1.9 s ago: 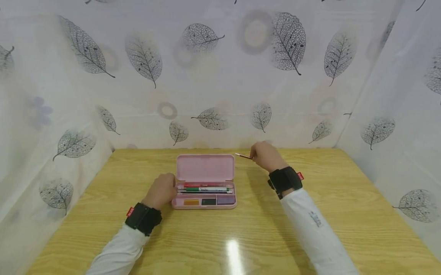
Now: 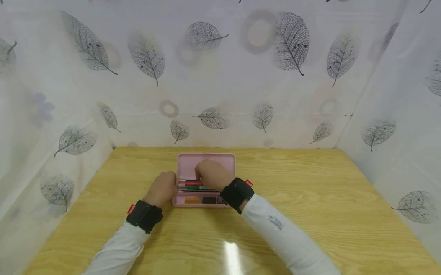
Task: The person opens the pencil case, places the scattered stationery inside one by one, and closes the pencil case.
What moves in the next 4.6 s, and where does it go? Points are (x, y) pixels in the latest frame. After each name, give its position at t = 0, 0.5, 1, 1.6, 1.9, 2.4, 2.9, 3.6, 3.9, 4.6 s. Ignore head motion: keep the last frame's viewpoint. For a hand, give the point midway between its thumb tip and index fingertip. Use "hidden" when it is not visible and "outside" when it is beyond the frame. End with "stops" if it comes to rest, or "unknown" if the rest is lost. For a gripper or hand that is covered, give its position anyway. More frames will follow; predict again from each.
pink pencil case: (206, 184) (206, 184) (206, 184) (206, 184) (206, 184) (206, 184) (207, 185) (206, 193) stops
left hand: (175, 188) (175, 187) (175, 188) (177, 188) (176, 188) (176, 188) (176, 188) (176, 188) (181, 179) (187, 188)
right hand: (199, 179) (197, 182) (197, 183) (215, 172) (234, 166) (234, 165) (233, 160) (229, 180) (225, 190) (224, 195)

